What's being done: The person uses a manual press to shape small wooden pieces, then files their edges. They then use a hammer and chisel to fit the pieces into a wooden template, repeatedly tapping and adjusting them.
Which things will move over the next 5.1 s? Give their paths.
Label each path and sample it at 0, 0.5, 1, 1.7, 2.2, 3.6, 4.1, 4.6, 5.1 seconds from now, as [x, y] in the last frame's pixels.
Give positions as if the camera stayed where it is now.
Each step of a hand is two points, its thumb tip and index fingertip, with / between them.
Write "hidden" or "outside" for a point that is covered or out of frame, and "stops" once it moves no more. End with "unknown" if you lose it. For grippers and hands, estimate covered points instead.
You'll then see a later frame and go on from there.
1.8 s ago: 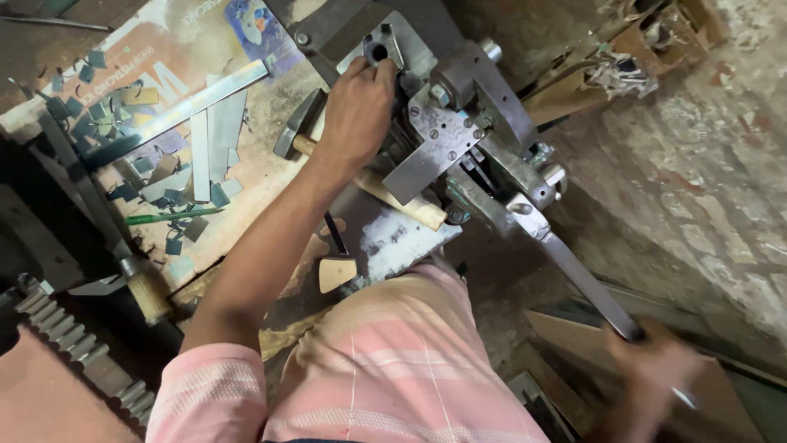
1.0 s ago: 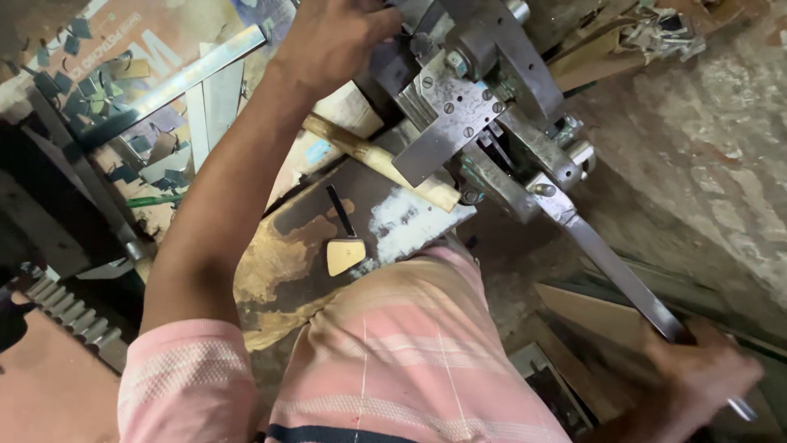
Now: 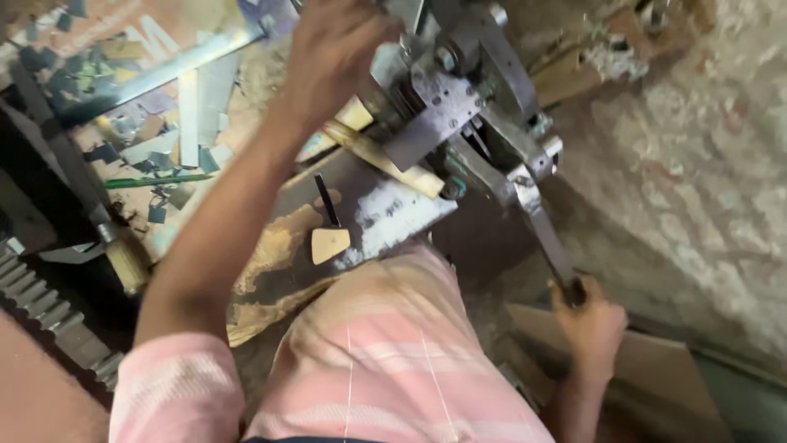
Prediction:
bent dark steel strip: [416, 22] [237, 227] [258, 229] [259, 229] [294, 210] [262, 185] [259, 177] [254, 204] [294, 218]
small wedge-shaped wooden block: [330, 245] [287, 217] [211, 266] [222, 260] [253, 249] hidden [224, 213] [205, 240] [234, 257]
wooden-handled hammer: [373, 153] [373, 153] [373, 153] [373, 153] [373, 153] [360, 123] [383, 146] [396, 59] [396, 59]
long steel press lever: [551, 249] [430, 215] stops
left hand: [371, 34]/[390, 24] [226, 258]/[222, 236] [256, 254]/[262, 232] [274, 261]/[270, 220] [269, 243]/[262, 210] [285, 196]/[253, 183] [283, 196]/[254, 179] [263, 226]/[263, 206] [266, 224]/[283, 209]
right hand: [552, 279]/[576, 274] [313, 238]/[284, 188] [269, 268]/[236, 222] [283, 268]/[249, 238] [323, 232]/[313, 189] [312, 160]/[302, 148] [323, 180]/[315, 172] [294, 154]/[281, 124] [321, 222]/[313, 208]

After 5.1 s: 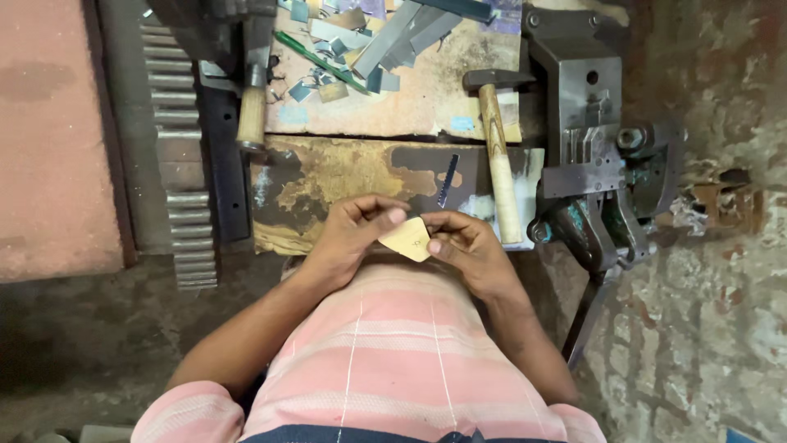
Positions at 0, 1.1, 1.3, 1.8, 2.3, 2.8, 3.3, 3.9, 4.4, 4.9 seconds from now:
bent dark steel strip: [409, 221] [429, 203] [452, 182] [483, 171] [547, 115] [567, 111] [567, 108] [567, 104] [574, 153] [390, 187]
small wedge-shaped wooden block: [407, 239] [410, 201] [399, 174] [331, 150] stops
long steel press lever: [584, 320] [584, 320] [584, 320] [584, 320] [543, 314] [490, 383] [474, 357] [484, 364] [581, 315] [581, 262]
left hand: [394, 212]/[405, 207] [412, 211]/[411, 185] [405, 180]/[407, 144] [463, 198]/[482, 189] [514, 133]/[528, 130] [531, 119]/[535, 120] [536, 108]/[538, 107] [538, 101]/[535, 102] [522, 171]/[545, 167] [382, 221]/[384, 196]
right hand: [430, 242]/[421, 222] [427, 212]/[429, 208] [462, 192]/[457, 192] [498, 179]/[493, 171] [518, 314]/[535, 319] [480, 433]/outside [461, 387]/[467, 405] [473, 395]/[478, 413] [537, 318]/[555, 317] [392, 209]/[390, 200]

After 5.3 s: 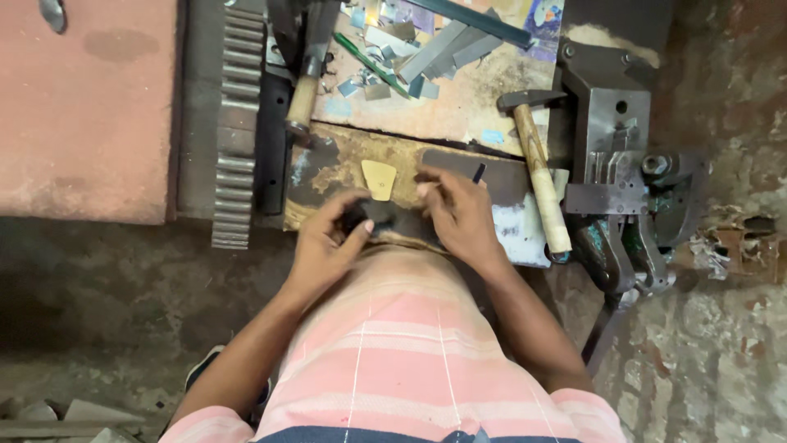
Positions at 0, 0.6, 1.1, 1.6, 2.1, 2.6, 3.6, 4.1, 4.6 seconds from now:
bent dark steel strip: [360, 219] [402, 211] [433, 224] [456, 220] [451, 226] [453, 233] [407, 198] stops
small wedge-shaped wooden block: [379, 178] [456, 204] [446, 234] [451, 238] [438, 229] [448, 222] [416, 187] [413, 182] [407, 185]
wooden-handled hammer: [539, 170] [539, 170] [539, 170] [539, 170] [539, 170] [539, 170] [540, 163] [475, 229] [470, 232]
left hand: [373, 229]/[368, 191] [406, 227]/[396, 181] [419, 251]/[447, 199] [438, 242]/[448, 207] [418, 216]/[441, 207] [426, 247]/[457, 201] [420, 198]/[414, 173] [419, 198]/[414, 166] [413, 195]/[411, 170]
right hand: [415, 189]/[418, 166] [448, 223]/[466, 181] [449, 249]/[462, 213] [458, 243]/[461, 217] [430, 256]/[454, 217] [432, 241]/[465, 212] [515, 164]/[545, 147] [463, 238]/[467, 243] [455, 254]/[469, 245]

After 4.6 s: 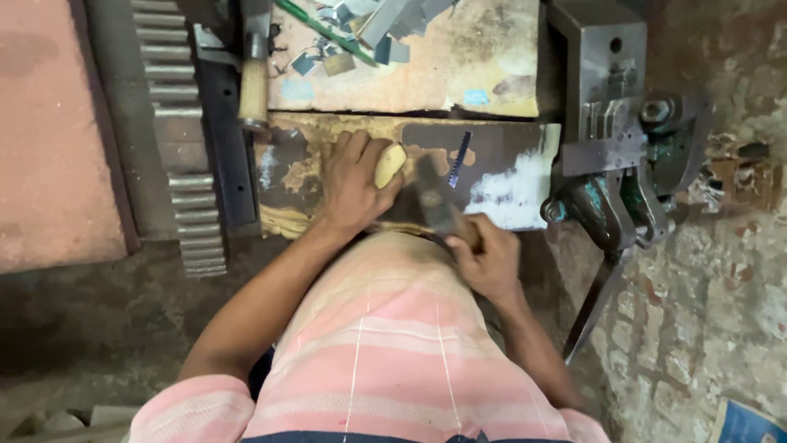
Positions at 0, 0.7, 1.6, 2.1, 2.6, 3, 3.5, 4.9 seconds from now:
bent dark steel strip: [396, 175] [438, 199] [438, 215] [418, 233] [319, 175] [324, 203] [343, 235] [362, 196]
small wedge-shaped wooden block: [390, 164] [418, 197] [439, 204] [423, 272] [463, 131] [441, 104] stops
wooden-handled hammer: [461, 229] [585, 242] stops
flat file with wooden handle: [256, 43] [256, 43] [256, 43] [256, 43] [256, 43] [256, 43] [394, 8] [390, 201]
left hand: [398, 170]/[394, 143] [427, 212]/[430, 173] [419, 228]/[416, 207] [405, 263]/[406, 241] [341, 174]/[321, 179] [350, 196]/[326, 180] [365, 233]/[348, 220] [365, 192]/[353, 189]
right hand: [449, 231]/[464, 219] [440, 225]/[458, 184] [426, 231]/[455, 205] [433, 282]/[419, 242] [444, 133]/[463, 93] [425, 38]/[414, 53] [411, 71]/[432, 32] [431, 266]/[432, 267]

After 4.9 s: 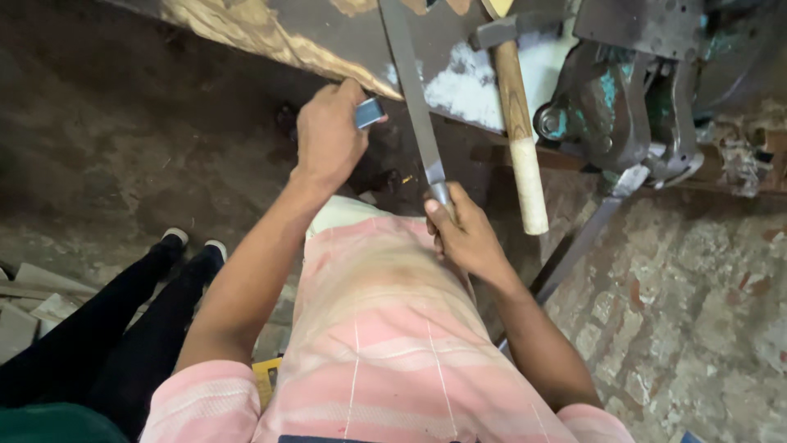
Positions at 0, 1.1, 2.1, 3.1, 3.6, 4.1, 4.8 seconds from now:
bent dark steel strip: [368, 113] [358, 115] [373, 118] [365, 121] [369, 125] [356, 117] [355, 147]
flat file with wooden handle: [416, 105] [404, 91] [406, 102] [381, 88] [378, 84] [355, 77] [383, 15]
left hand: [372, 110]/[360, 102] [362, 117]/[349, 111] [358, 115]/[355, 107] [351, 117]/[347, 113] [364, 121]/[355, 118] [353, 117]/[341, 112] [372, 141]/[345, 143]
right hand: [429, 204]/[428, 207] [419, 172]/[414, 193] [426, 188]/[426, 210] [404, 155]/[414, 171] [404, 144]/[411, 157] [387, 141]/[398, 146] [396, 104]/[407, 116]

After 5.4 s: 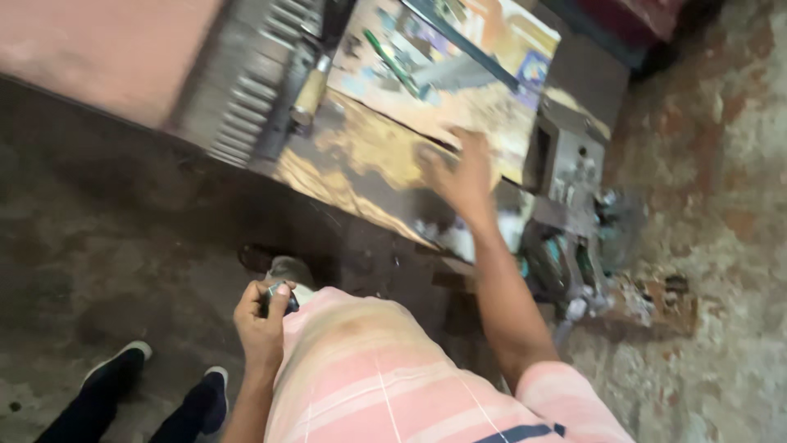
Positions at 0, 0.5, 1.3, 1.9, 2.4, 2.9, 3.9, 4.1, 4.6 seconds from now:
bent dark steel strip: [278, 297] [255, 305] [229, 276] [143, 155] [163, 185] [48, 225] outside outside outside
small wedge-shaped wooden block: [443, 193] [458, 213] [185, 138] stops
wooden-handled hammer: [442, 240] [442, 240] [535, 307] [580, 340] [601, 361] [313, 270] [110, 135] stops
left hand: [283, 285]/[284, 293] [270, 298]/[265, 298] [249, 299]/[238, 292] [174, 190]/[169, 186] [184, 215]/[172, 207] [76, 256]/[53, 254] outside outside outside
right hand: [426, 151]/[447, 121] [450, 222]/[451, 196] [404, 246]/[408, 238] [560, 292]/[598, 301] [549, 292]/[554, 301] [309, 227]/[315, 248] [99, 166]/[91, 114] [68, 172]/[88, 109] [16, 197]/[32, 168]

